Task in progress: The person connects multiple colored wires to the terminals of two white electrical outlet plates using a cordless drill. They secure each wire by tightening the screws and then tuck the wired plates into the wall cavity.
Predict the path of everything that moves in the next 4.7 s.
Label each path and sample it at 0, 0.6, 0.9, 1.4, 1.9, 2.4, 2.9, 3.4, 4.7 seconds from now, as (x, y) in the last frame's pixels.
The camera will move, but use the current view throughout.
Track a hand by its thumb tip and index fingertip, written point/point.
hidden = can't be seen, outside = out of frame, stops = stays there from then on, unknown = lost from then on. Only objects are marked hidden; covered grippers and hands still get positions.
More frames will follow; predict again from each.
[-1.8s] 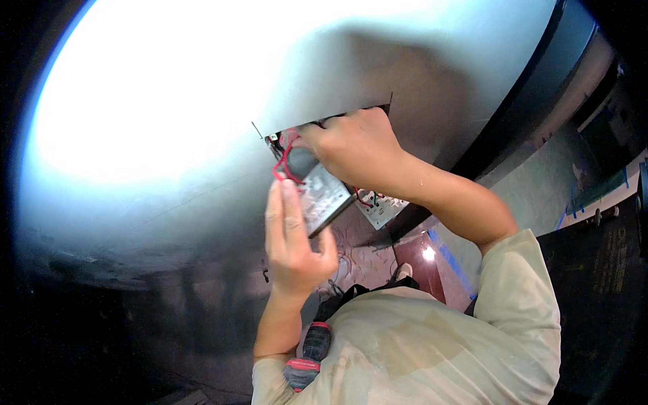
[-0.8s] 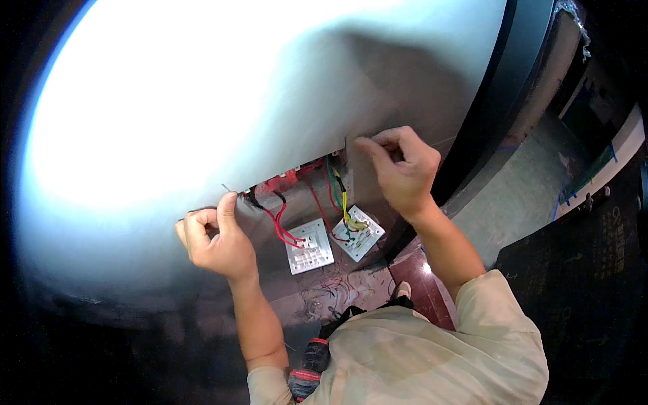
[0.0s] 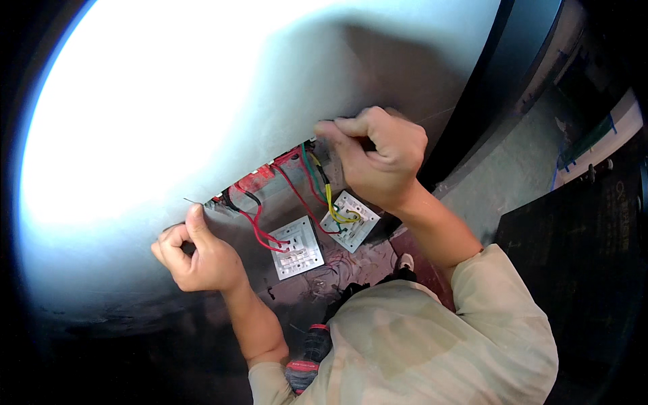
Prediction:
red and black cordless drill: (309, 361) (310, 365) (312, 364) (310, 371) (302, 361) (298, 356) (303, 367) (299, 386) (251, 390)
left hand: (190, 204)/(195, 232) (190, 207)/(194, 235) (190, 205)/(196, 233) (198, 191)/(202, 222) (196, 203)/(200, 231) (196, 202)/(201, 230) (201, 207)/(203, 237) (195, 225)/(195, 240) (213, 284)/(205, 276)
right hand: (326, 128)/(346, 134) (326, 125)/(350, 134) (325, 131)/(353, 142) (347, 109)/(366, 120) (373, 127)/(391, 133) (367, 126)/(380, 129) (369, 140)/(380, 143) (298, 200)/(305, 198) (238, 202)/(242, 212)

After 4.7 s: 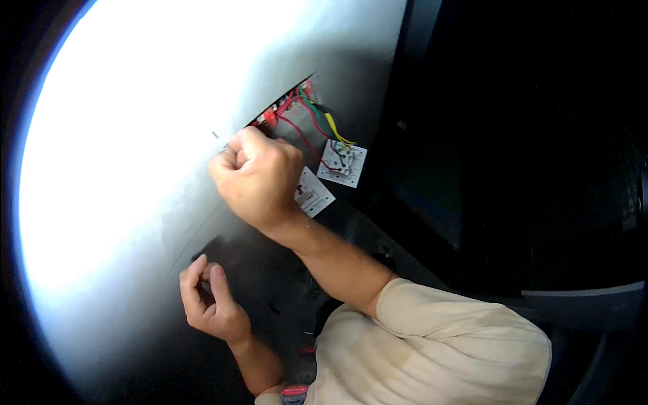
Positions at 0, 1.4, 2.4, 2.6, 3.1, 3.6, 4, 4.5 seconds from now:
yellow and black pliers: hidden hidden (357, 256) (281, 268) (237, 281) (218, 237) (223, 227) (232, 235)
red and black cordless drill: (296, 391) (418, 355) outside (372, 378) (352, 366) (310, 378) (298, 361) (302, 357)
left hand: (216, 267)/(205, 258) (307, 327)/(298, 319) (360, 295)/(332, 268) (319, 292)/(274, 279) (290, 347)/(229, 325) (227, 291)/(194, 268) (248, 300)/(208, 274) (266, 309)/(223, 289)
right hand: (235, 153)/(241, 161) (416, 270)/(397, 269) (360, 262)/(344, 275) (326, 268)/(311, 262) (251, 320)/(251, 309) (213, 271)/(225, 258) (220, 277)/(236, 259) (229, 285)/(252, 267)

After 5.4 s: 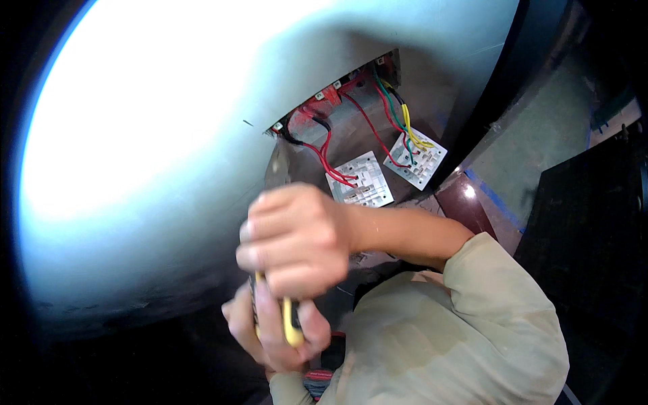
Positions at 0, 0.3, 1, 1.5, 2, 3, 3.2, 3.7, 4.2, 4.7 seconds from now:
yellow and black pliers: (275, 233) (284, 245) (398, 171) (354, 151) (362, 132) (411, 270) (421, 251) (417, 263) (423, 276) (432, 251)
red and black cordless drill: (322, 375) (327, 380) (319, 391) (306, 393) (316, 391) (390, 363) (401, 359) hidden hidden hidden
left hand: (305, 311)/(262, 295) (311, 315)/(272, 294) (379, 297)/(358, 313) (361, 309)/(343, 319) (365, 308)/(351, 314) (384, 255)/(375, 237) (380, 261)/(372, 247) (384, 340)/(372, 333) (366, 377)/(359, 371) (392, 345)/(382, 337)
right hand: (270, 291)/(294, 271) (278, 300)/(305, 277) (349, 198)/(404, 161) (323, 177)/(369, 146) (323, 159)/(375, 128) (419, 286)/(398, 270) (420, 261)/(416, 250) (422, 273)/(424, 255) (428, 292)/(431, 273) (436, 264)/(439, 250)

